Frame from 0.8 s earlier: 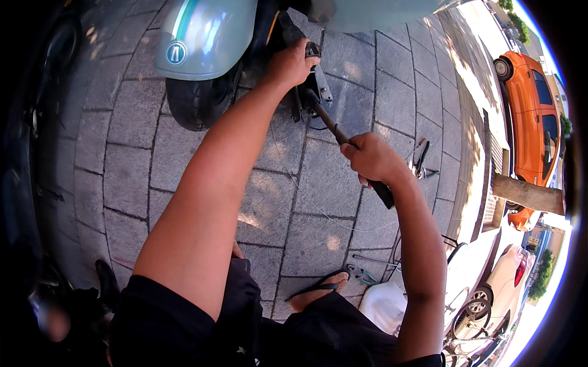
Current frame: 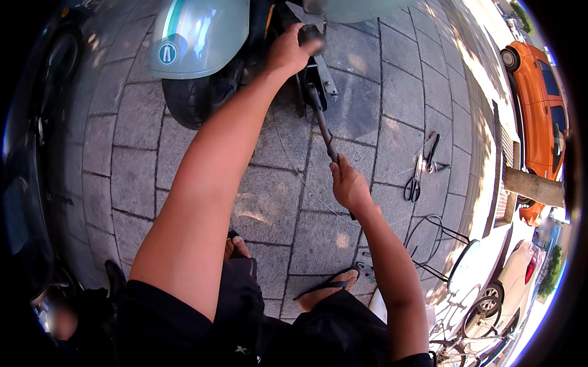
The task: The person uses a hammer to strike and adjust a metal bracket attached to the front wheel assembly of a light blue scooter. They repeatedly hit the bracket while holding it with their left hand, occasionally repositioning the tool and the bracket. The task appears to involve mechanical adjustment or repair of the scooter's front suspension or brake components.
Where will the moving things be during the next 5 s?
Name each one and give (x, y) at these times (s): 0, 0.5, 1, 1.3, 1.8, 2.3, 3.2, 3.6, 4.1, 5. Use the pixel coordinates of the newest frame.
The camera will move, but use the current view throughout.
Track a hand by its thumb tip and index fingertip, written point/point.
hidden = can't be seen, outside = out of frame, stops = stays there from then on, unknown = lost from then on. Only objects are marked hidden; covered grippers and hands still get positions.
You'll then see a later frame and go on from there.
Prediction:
long metal jack handle with black grip: (333, 154) (346, 149) (340, 152) (341, 153) (331, 151) (329, 150) (341, 148) (326, 151) (337, 152) (325, 150)
left hand: (322, 43)/(303, 28) (319, 42)/(300, 25) (316, 38)/(298, 22) (320, 37)/(302, 21) (321, 35)/(302, 17) (324, 38)/(301, 19) (315, 34)/(296, 17) (318, 32)/(298, 14) (314, 34)/(296, 17) (295, 48)/(297, 18)
right hand: (337, 163)/(341, 160) (343, 147)/(348, 156) (340, 148)/(342, 158) (339, 155)/(344, 155) (334, 159)/(338, 156) (332, 160)/(337, 157) (341, 146)/(346, 154) (328, 161)/(333, 154) (336, 148)/(339, 151) (327, 164)/(334, 158)

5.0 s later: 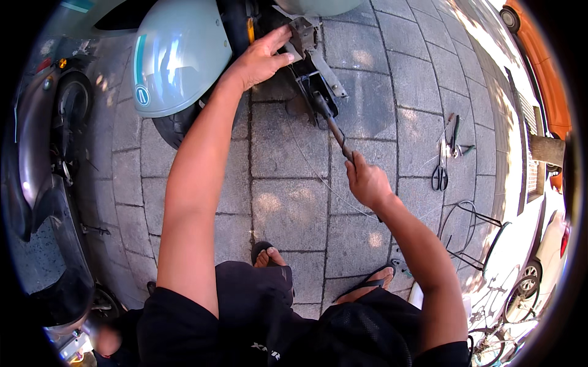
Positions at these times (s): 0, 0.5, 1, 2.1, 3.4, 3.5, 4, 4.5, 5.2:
long metal jack handle with black grip: (346, 151) (362, 137) (348, 145) (343, 146) (349, 159) stops
round stool with wire legs: (478, 239) (478, 239) (478, 239) (478, 239) (489, 245) (489, 244) (482, 239) (497, 223) (393, 344)
left hand: (294, 57)/(289, 27) (288, 57)/(285, 26) (288, 53)/(285, 23) (204, 145)/(176, 135) (219, 127)/(201, 120) (221, 129)/(203, 123) (217, 136)/(195, 127) (353, 266)/(337, 211) (343, 319)/(332, 301)
right hand: (348, 166)/(355, 159) (355, 138)/(367, 149) (351, 160)/(357, 155) (347, 161)/(352, 156) (484, 244)/(501, 239) (484, 240)/(501, 236) (497, 216)/(498, 217) (525, 212)/(524, 225) (390, 305)/(392, 303)

